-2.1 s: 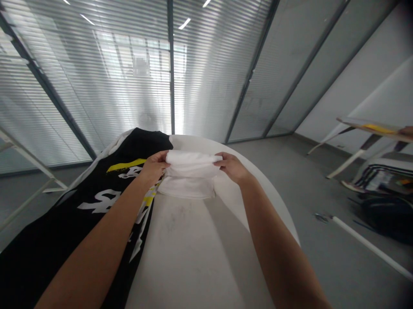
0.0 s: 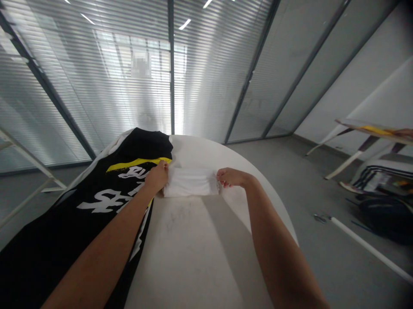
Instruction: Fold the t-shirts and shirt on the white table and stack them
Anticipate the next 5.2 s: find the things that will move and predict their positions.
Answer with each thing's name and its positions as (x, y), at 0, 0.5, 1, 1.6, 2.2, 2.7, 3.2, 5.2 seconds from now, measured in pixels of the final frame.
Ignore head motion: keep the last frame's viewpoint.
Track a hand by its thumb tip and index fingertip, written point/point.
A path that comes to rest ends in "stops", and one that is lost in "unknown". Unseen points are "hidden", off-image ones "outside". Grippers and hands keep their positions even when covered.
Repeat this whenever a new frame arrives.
white t-shirt: (191, 183) (192, 183) (194, 182) (209, 172) (252, 174) stops
black t-shirt with white and yellow print: (109, 203) (109, 203) (109, 203) (109, 203) (109, 203) (109, 203) (109, 203) (115, 222)
left hand: (167, 166)/(166, 166) (174, 184)/(173, 168) unknown
right hand: (218, 181)/(219, 181) (213, 177)/(218, 182) (218, 173)/(214, 171) (198, 176)/(198, 164) (236, 169)/(241, 163) (200, 178)/(198, 170) (203, 193)/(205, 181) (204, 195)/(206, 182)

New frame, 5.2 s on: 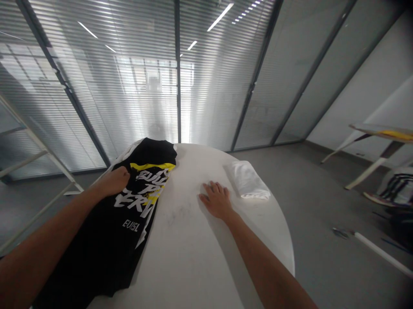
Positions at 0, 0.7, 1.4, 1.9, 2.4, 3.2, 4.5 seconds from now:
black t-shirt with white and yellow print: (126, 213) (186, 219) (190, 221) (182, 214) (178, 198) (179, 204) (179, 232)
left hand: (129, 175)/(127, 178) (201, 169)/(202, 171) (194, 193)/(193, 195) (170, 177)/(167, 181) unknown
right hand: (201, 195)/(205, 185) (206, 192)/(205, 187) (198, 193)/(201, 199) (218, 179)/(220, 185) (227, 178)/(229, 180) (204, 214)/(197, 217) (206, 193)/(201, 174)

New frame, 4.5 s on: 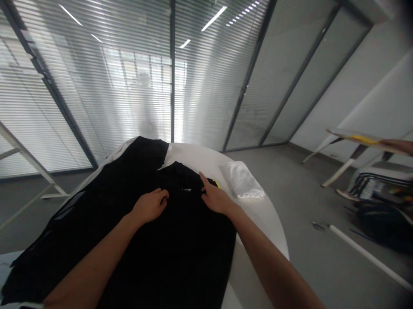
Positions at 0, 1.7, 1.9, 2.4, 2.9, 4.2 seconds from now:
black t-shirt with white and yellow print: (177, 236) (180, 227) (180, 226) (176, 224) stops
left hand: (166, 200)/(168, 200) (171, 178)/(168, 177) (168, 174)/(166, 176) (126, 152)/(125, 153) (127, 165)/(127, 170) (130, 162)/(117, 161)

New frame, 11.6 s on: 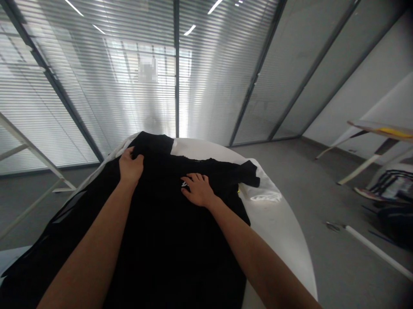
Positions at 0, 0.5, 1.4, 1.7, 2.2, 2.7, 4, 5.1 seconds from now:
black t-shirt with white and yellow print: (179, 230) (182, 230) (184, 229) (185, 228) (186, 227) (187, 227) (184, 217) hidden
left hand: (145, 155)/(141, 146) (162, 171)/(160, 167) (158, 165)/(158, 158) (161, 172)/(159, 162) (177, 181)/(177, 172) (177, 181)/(177, 171) (165, 141)/(164, 141) (181, 178)/(180, 171)
right hand: (183, 189)/(182, 179) (183, 189)/(183, 176) (184, 186)/(182, 176) (196, 180)/(197, 170) (250, 165)/(259, 162) (244, 172)/(250, 169) (253, 166)/(248, 155) unknown

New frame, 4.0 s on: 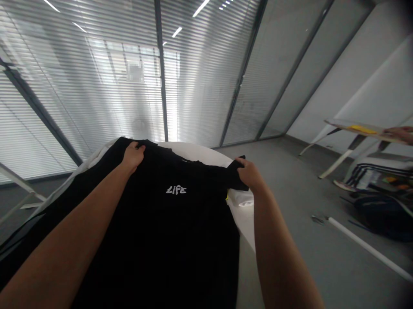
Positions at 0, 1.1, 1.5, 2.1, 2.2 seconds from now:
left hand: (145, 147)/(144, 147) (164, 187)/(163, 180) stops

